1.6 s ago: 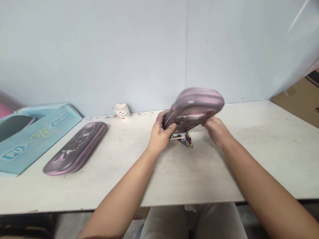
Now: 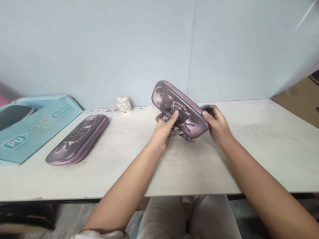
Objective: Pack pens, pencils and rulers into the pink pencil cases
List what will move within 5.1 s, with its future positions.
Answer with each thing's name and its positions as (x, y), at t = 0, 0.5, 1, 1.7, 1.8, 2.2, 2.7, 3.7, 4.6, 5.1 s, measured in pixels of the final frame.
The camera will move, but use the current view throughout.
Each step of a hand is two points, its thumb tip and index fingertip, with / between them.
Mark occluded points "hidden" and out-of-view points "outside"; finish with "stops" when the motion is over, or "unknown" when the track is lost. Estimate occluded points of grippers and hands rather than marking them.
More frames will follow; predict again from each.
pink hard-shell pencil case: (179, 110) (181, 110) (225, 118) (229, 120) (231, 120) (226, 121) stops
thick pale pink highlighter: hidden hidden (168, 124) (168, 124) (168, 124) (166, 125) (174, 129) (178, 124) (154, 130) (168, 125)
black pen with clip: hidden hidden (175, 118) (175, 118) (175, 118) (175, 118) hidden hidden (170, 125) (187, 112)
left hand: (178, 113)/(170, 112) (177, 112)/(168, 108) (199, 119)/(197, 108) (218, 127)/(216, 121) (209, 123)/(209, 116) (169, 129)/(161, 130) (174, 125)/(174, 134) (178, 122)/(181, 134) (145, 113)/(155, 119) (171, 127)/(171, 126)
right hand: (203, 114)/(202, 111) (201, 114)/(204, 112) (254, 114)/(253, 109) (221, 120)/(221, 113) (223, 119)/(221, 113) (230, 114)/(230, 113) (176, 111)/(173, 110) (182, 114)/(176, 112) (176, 130)/(175, 129) (193, 109)/(198, 107)

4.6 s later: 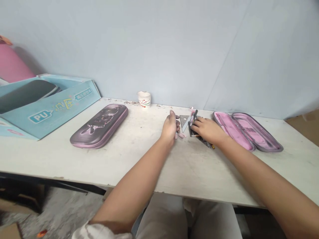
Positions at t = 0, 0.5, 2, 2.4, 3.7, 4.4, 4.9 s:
thick pale pink highlighter: (177, 127) (192, 125) hidden (191, 126) (193, 126) (177, 122) (178, 122)
black pen with clip: (191, 126) (215, 116) (211, 127) stops
left hand: (173, 110)/(179, 118) (195, 127)/(194, 126) unknown
right hand: (195, 131)/(194, 131) (222, 114)/(225, 113) (186, 136)/(184, 134) (212, 118)/(214, 114) (210, 123)/(196, 120) (195, 129)/(186, 137) (195, 127)/(186, 136)

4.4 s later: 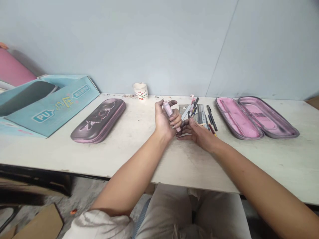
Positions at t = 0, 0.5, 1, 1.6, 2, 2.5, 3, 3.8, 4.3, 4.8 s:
thick pale pink highlighter: (169, 112) (170, 112) (229, 97) (248, 106) (260, 112) (273, 118) stops
slim black pen: hidden hidden hidden (188, 116) (188, 116) (187, 116) (191, 109) (267, 120) (265, 122) (263, 124)
white and pink pen: (188, 110) (188, 110) (188, 110) (188, 110) (188, 110) (188, 110) (188, 110) (188, 110) (194, 99) (202, 100)
left hand: (163, 98)/(177, 104) (162, 99)/(175, 105) (226, 89)/(230, 96) (269, 135)/(261, 121) (226, 120)/(223, 116) (181, 115)/(181, 118) (195, 112)/(193, 108) (265, 134)/(255, 124) (193, 107)/(188, 103) (194, 108)/(193, 115)
right hand: (190, 118)/(182, 127) (190, 117)/(182, 127) (236, 106)/(234, 108) (281, 120)/(281, 120) (247, 117)/(244, 115) (184, 121)/(189, 118) (196, 119)/(197, 115) (272, 123)/(272, 122) (255, 118)/(255, 116) (217, 101)/(217, 94)

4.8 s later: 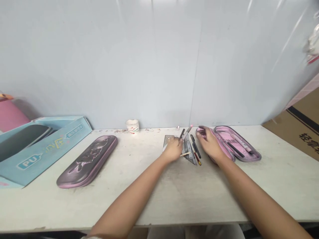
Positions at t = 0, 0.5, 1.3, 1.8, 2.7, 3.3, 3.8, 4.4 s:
black pen with clip: (195, 146) (195, 146) (195, 146) (195, 146) (195, 146) (195, 142) (190, 140) (189, 142)
white and pink pen: (186, 133) (196, 143) (188, 143) (191, 142) hidden hidden hidden hidden
left hand: (182, 140)/(183, 146) (197, 145)/(198, 150) (184, 141)/(181, 143) (184, 143)/(181, 144) (185, 143)/(181, 145) (186, 144)/(180, 145) (186, 147)/(187, 144) (187, 149)/(189, 145)
right hand: (198, 134)/(198, 127) (197, 140)/(193, 137) (197, 143)/(196, 142) (198, 143)/(196, 142) (199, 143)/(201, 144) (195, 146)/(198, 146) (194, 139)/(195, 133) (190, 148)/(190, 134)

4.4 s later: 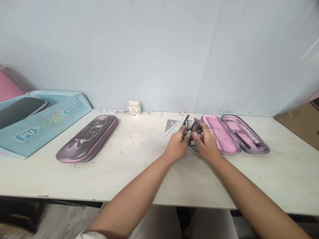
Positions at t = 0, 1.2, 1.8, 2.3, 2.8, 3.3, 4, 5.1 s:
black pen with clip: (192, 127) (201, 132) stops
white and pink pen: hidden (175, 122) (194, 123) (199, 131) (197, 134) (199, 133) (197, 131) (196, 131)
left hand: (190, 135)/(192, 131) (176, 126)/(176, 122) (180, 130)/(182, 125) (186, 137)/(189, 133) (188, 133)/(188, 133) (189, 134)/(189, 134) (186, 132)/(187, 131) (187, 132)/(186, 130)
right hand: (194, 134)/(194, 120) (187, 136)/(190, 134) (205, 121)/(204, 122) (211, 127)/(208, 127) (207, 129)/(207, 134) (213, 126)/(214, 136) (208, 130)/(207, 135) (207, 132)/(205, 131)

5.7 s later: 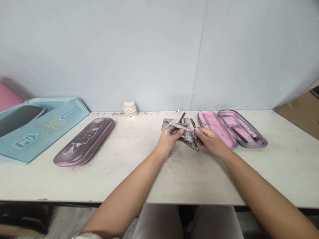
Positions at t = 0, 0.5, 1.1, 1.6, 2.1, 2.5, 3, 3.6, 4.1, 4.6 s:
white and pink pen: (181, 127) (194, 138) (198, 138) (208, 114) (227, 123) (240, 129) stops
left hand: (185, 129)/(185, 127) (195, 143)/(189, 147) (200, 142)/(198, 152) (213, 122)/(211, 127) (245, 139)/(245, 138) (181, 122)/(182, 122) (177, 135)/(176, 128) (177, 127)/(180, 128) (192, 136)/(197, 135) (250, 153)/(246, 144)
right hand: (196, 130)/(198, 140) (213, 122)/(221, 121) (204, 127)/(200, 123) (210, 116)/(205, 120) (242, 123)/(244, 124) (238, 126)/(240, 126) (180, 124)/(184, 123) (180, 128)/(184, 127) (194, 141)/(195, 139) (251, 131)/(252, 132)

